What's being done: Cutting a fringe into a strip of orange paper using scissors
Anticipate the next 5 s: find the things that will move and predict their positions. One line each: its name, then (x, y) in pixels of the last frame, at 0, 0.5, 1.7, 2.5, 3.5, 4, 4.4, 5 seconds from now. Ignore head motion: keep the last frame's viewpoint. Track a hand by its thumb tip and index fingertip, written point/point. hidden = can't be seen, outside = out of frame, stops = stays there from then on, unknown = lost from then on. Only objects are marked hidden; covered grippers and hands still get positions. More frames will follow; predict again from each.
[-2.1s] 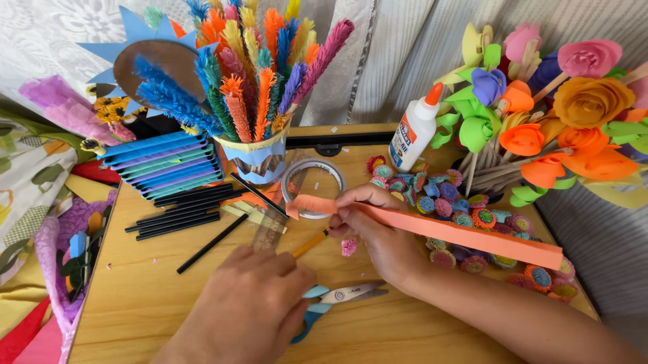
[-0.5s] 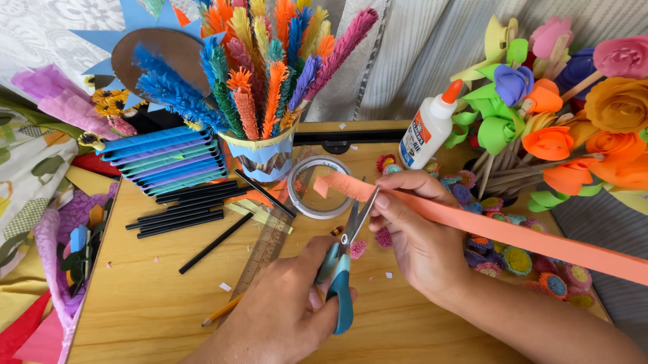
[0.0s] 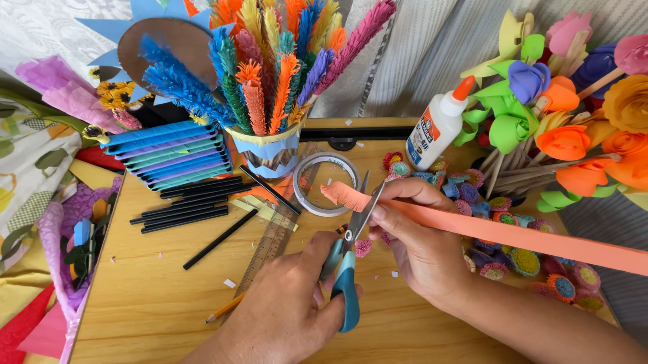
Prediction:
left hand: (338, 298)/(343, 258) (335, 297)/(343, 264) (332, 298)/(347, 268) (354, 296)/(341, 274) (337, 297)/(339, 277) (331, 298)/(336, 277) (336, 297)/(338, 275) (329, 295)/(333, 268)

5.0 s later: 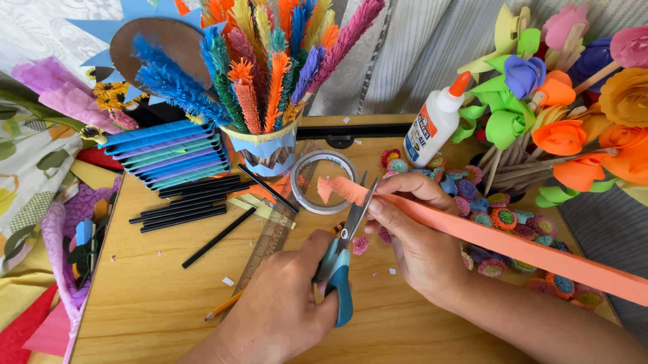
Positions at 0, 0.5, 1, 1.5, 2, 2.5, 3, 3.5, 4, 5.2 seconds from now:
orange paper strip: (474, 234) (471, 230) (470, 230) (470, 231) (467, 230) (465, 229) (462, 230) (460, 229) (460, 228) (454, 226)
left hand: (327, 294)/(331, 266) (343, 293)/(341, 274) (346, 294)/(337, 279) (327, 295)/(332, 276) (321, 293)/(327, 268) (325, 293)/(331, 263) (334, 295)/(335, 274) (340, 293)/(338, 276) (325, 295)/(331, 273) (349, 291)/(333, 280)

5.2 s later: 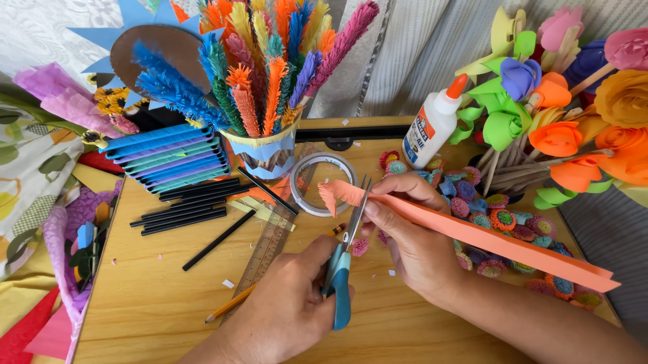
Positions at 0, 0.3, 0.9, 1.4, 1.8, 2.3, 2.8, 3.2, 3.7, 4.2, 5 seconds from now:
orange paper strip: (453, 227) (448, 227) (449, 226) (446, 226) (446, 224) (444, 228) (444, 228) (443, 228) (441, 227) stops
left hand: (349, 293)/(333, 282) (336, 296)/(334, 274) (329, 294)/(333, 275) (326, 294)/(332, 274) (331, 297)/(332, 279) (328, 295)/(337, 267) (327, 293)/(333, 261) (325, 293)/(331, 263) (326, 295)/(333, 269) (340, 295)/(340, 273) (330, 296)/(333, 271)

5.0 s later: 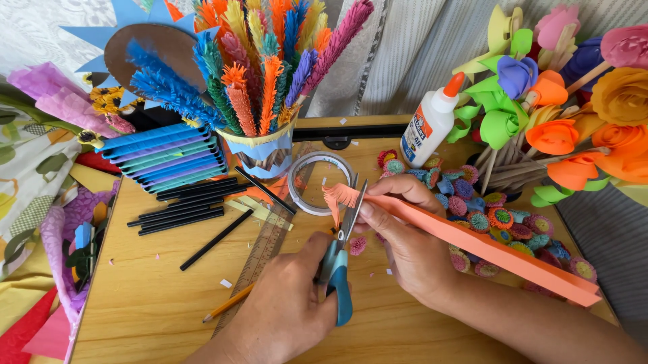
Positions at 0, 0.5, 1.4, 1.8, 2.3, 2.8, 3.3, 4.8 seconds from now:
orange paper strip: (435, 225) (434, 224) (433, 223) (430, 224) (428, 223) (426, 220) (425, 222) (422, 217)

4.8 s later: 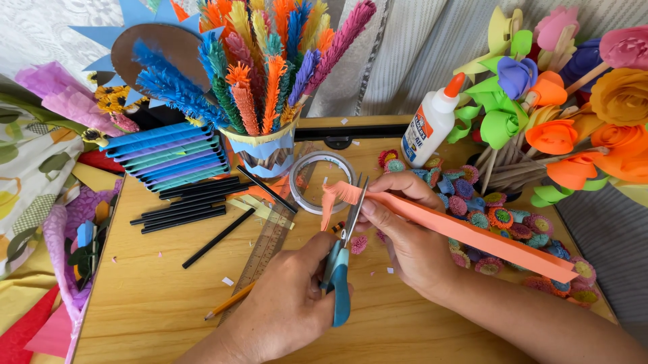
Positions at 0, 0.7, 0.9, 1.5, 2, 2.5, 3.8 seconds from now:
left hand: (340, 294)/(339, 273) (326, 291)/(332, 263) (335, 294)/(339, 274) (328, 289)/(332, 266) (332, 288)/(334, 263) (333, 290)/(339, 271) (342, 295)/(341, 275)

